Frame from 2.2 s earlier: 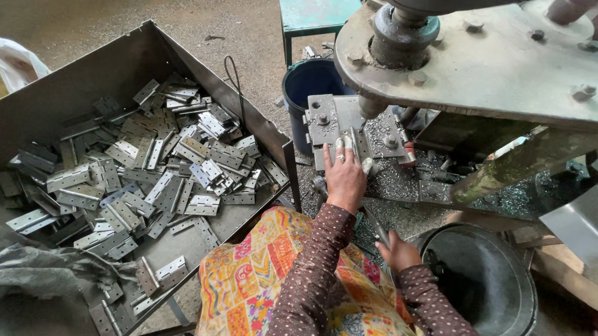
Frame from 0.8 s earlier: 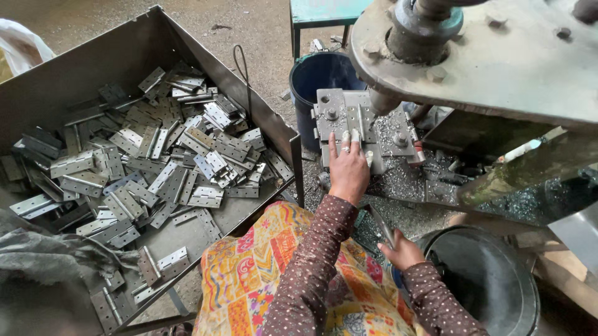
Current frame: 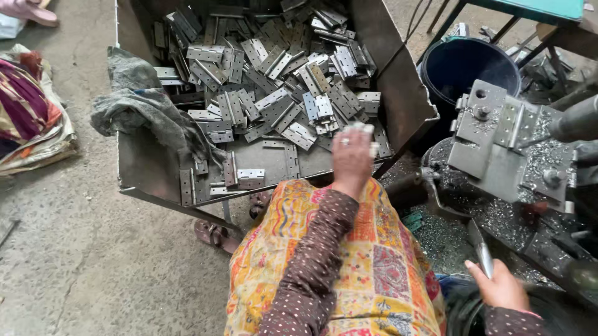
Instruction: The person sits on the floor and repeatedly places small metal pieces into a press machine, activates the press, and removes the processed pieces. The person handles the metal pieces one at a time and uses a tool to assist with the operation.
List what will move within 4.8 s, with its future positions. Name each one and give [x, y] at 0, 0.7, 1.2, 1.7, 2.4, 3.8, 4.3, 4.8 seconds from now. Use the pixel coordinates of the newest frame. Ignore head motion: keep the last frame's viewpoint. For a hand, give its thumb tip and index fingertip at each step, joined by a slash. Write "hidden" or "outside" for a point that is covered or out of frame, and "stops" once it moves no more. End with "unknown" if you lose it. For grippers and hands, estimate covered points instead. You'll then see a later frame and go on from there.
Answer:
steel butt hinge: [516, 127] [516, 127] [516, 127] [515, 121] [517, 109] hidden hidden hidden
steel butt hinge: [299, 136] [324, 138] [485, 167] [490, 159] [494, 147] [505, 127] [493, 198] [481, 150]
metal lever handle: [482, 252] [483, 252] [461, 247] [460, 244] [453, 250] [448, 253] [467, 241] [463, 238]
left hand: [368, 147]/[368, 129] [320, 135]/[319, 119] [484, 187]/[477, 158] [490, 181]/[483, 158] [481, 172]/[476, 165] [486, 158]/[478, 152] [476, 211]/[482, 199] [480, 160]/[480, 153]
right hand: [467, 264]/[482, 274] [468, 264]/[485, 273] [448, 255]/[468, 262] [445, 256]/[465, 261] [441, 259]/[457, 266] [437, 261]/[451, 266] [470, 250]/[496, 244] [471, 249]/[500, 242]

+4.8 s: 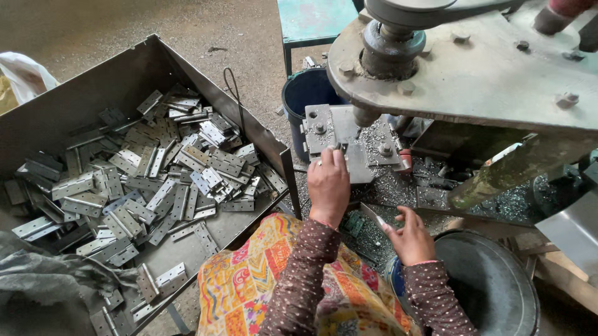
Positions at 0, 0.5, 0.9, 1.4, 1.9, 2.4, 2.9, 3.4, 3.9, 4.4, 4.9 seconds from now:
steel butt hinge: [335, 153] [338, 160] [351, 153] [352, 152] [352, 145] [349, 136] [347, 125] stops
steel butt hinge: [185, 202] [185, 202] [185, 202] [185, 202] [185, 202] [185, 202] [185, 202] [185, 202] [209, 203] [299, 175] [353, 166]
metal lever handle: [377, 220] [379, 221] [381, 222] [381, 233] [379, 235] [378, 236] [380, 237] [406, 219] [419, 222] [389, 226] [380, 220]
left hand: [341, 160]/[338, 155] [355, 178]/[328, 164] [356, 173]/[349, 159] [355, 173]/[350, 160] [356, 171]/[349, 161] [352, 166]/[347, 159] [357, 162]/[352, 158] [215, 197]/[198, 190] [209, 211]/[203, 213] [285, 182]/[275, 169] [351, 191]/[345, 173]
right hand: [386, 226]/[402, 208] [387, 226]/[400, 212] [385, 231]/[399, 217] [377, 250]/[391, 235] [375, 250]/[389, 240] [374, 248]/[386, 241] [376, 248]/[390, 242] [404, 237]/[417, 235] [415, 241]/[424, 238] [384, 241]/[401, 235] [373, 239]/[393, 228]

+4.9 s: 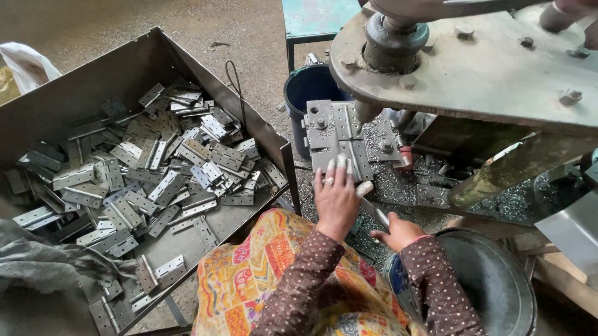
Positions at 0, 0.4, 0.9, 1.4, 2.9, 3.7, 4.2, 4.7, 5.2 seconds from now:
steel butt hinge: [348, 121] [347, 113] [346, 109] [345, 104] hidden hidden hidden hidden hidden
steel butt hinge: [354, 161] [352, 146] [352, 140] [351, 135] [359, 174] [343, 160] [353, 150] [352, 148] [352, 144]
metal lever handle: [379, 216] [379, 229] [384, 223] [386, 224] [376, 215] [380, 221] stops
left hand: [352, 186]/[346, 168] [352, 172]/[348, 163] [354, 162]/[351, 155] [352, 162]/[349, 158] [356, 189]/[355, 174] [357, 181]/[334, 163] [356, 170]/[349, 154] [355, 169]/[348, 154] [354, 165]/[348, 153]
right hand: [373, 235]/[392, 225] [377, 243]/[390, 238] [380, 241]/[397, 234] [380, 240]/[396, 235] [384, 222]/[397, 206] [390, 220]/[399, 208] [380, 238]/[393, 226] [378, 242]/[394, 233] [376, 245]/[393, 231]

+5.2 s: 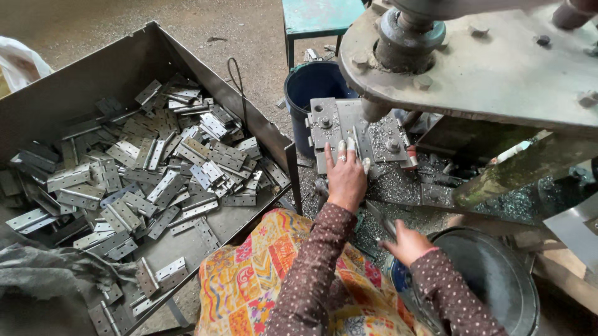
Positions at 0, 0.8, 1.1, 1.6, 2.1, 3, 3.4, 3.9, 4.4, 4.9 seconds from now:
steel butt hinge: [356, 143] [354, 129] [354, 128] [352, 120] [352, 120] [352, 120] [352, 120] [351, 114] [349, 105] [348, 99]
steel butt hinge: [228, 155] [228, 155] [228, 155] [228, 155] [235, 156] [330, 161] [357, 159] [355, 147] [356, 138] [354, 130]
metal lever handle: [384, 223] [380, 233] [386, 227] [390, 229] [417, 225] [387, 216] [383, 219] [379, 233] [385, 226] [386, 220]
left hand: [357, 164]/[351, 152] [356, 158]/[350, 152] [358, 160]/[352, 156] [355, 169]/[350, 157] [249, 165]/[221, 150] [332, 180]/[333, 173] [357, 185]/[353, 171] [356, 170]/[352, 154] [356, 160]/[353, 151] [355, 157]/[351, 153]
right hand: [378, 244]/[395, 230] [379, 244]/[393, 242] [380, 244]/[396, 237] [383, 243]/[397, 236] [413, 241]/[427, 235] [383, 231]/[399, 225] [377, 231]/[395, 227] [378, 244]/[391, 238] [382, 239]/[396, 233] [383, 237]/[398, 233]

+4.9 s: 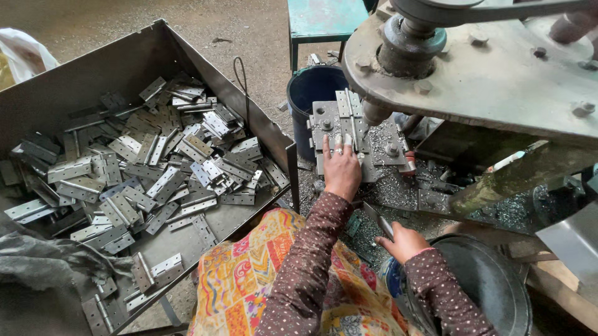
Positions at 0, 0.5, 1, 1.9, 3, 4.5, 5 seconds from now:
steel butt hinge: [354, 133] [354, 128] [353, 126] [337, 158] [358, 152] [356, 123] [353, 124]
metal lever handle: [383, 224] [383, 225] [384, 231] [383, 223] [381, 239] [383, 237] [405, 223]
left hand: [354, 160]/[350, 156] [353, 157]/[350, 157] [354, 155]/[350, 155] [356, 177]/[354, 159] [361, 173]/[354, 159] [362, 156]/[356, 155] [285, 186]/[270, 166]
right hand: [379, 241]/[395, 237] [379, 243]/[396, 240] [380, 241]/[393, 236] [394, 222]/[400, 217] [374, 252]/[390, 239] [380, 248]/[397, 241] [402, 236]/[414, 235]

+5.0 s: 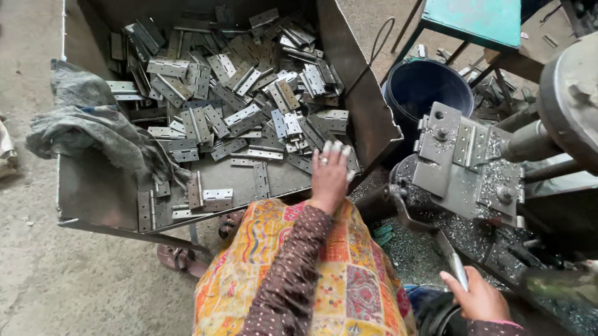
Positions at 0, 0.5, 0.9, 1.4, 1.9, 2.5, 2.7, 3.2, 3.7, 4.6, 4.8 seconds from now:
steel butt hinge: [316, 132] [313, 137] [372, 153] [437, 172] [445, 192] [435, 185] [442, 181] [459, 197] [439, 180] [455, 174] [457, 172]
metal lever handle: [455, 265] [464, 275] [447, 264] [433, 254] [433, 256] [432, 257] [436, 252] [436, 252] [436, 254] [424, 262] [416, 266]
left hand: [353, 172]/[349, 145] [310, 159]/[312, 154] [356, 168]/[365, 157] [419, 186]/[427, 159] [422, 203]/[443, 192] [423, 208]/[435, 180] [428, 206]/[448, 184] [441, 209]/[452, 197] [425, 206]/[439, 186] [443, 193]/[443, 173] [444, 195]/[442, 176]
right hand: [446, 277]/[457, 281] [451, 288]/[461, 288] [436, 275]/[449, 280] [423, 264]/[440, 267] [422, 267]/[440, 268] [422, 267]/[441, 269] [423, 265]/[444, 268] [423, 265]/[443, 268] [423, 265]/[442, 268] [414, 272]/[429, 277] [406, 274]/[417, 278]

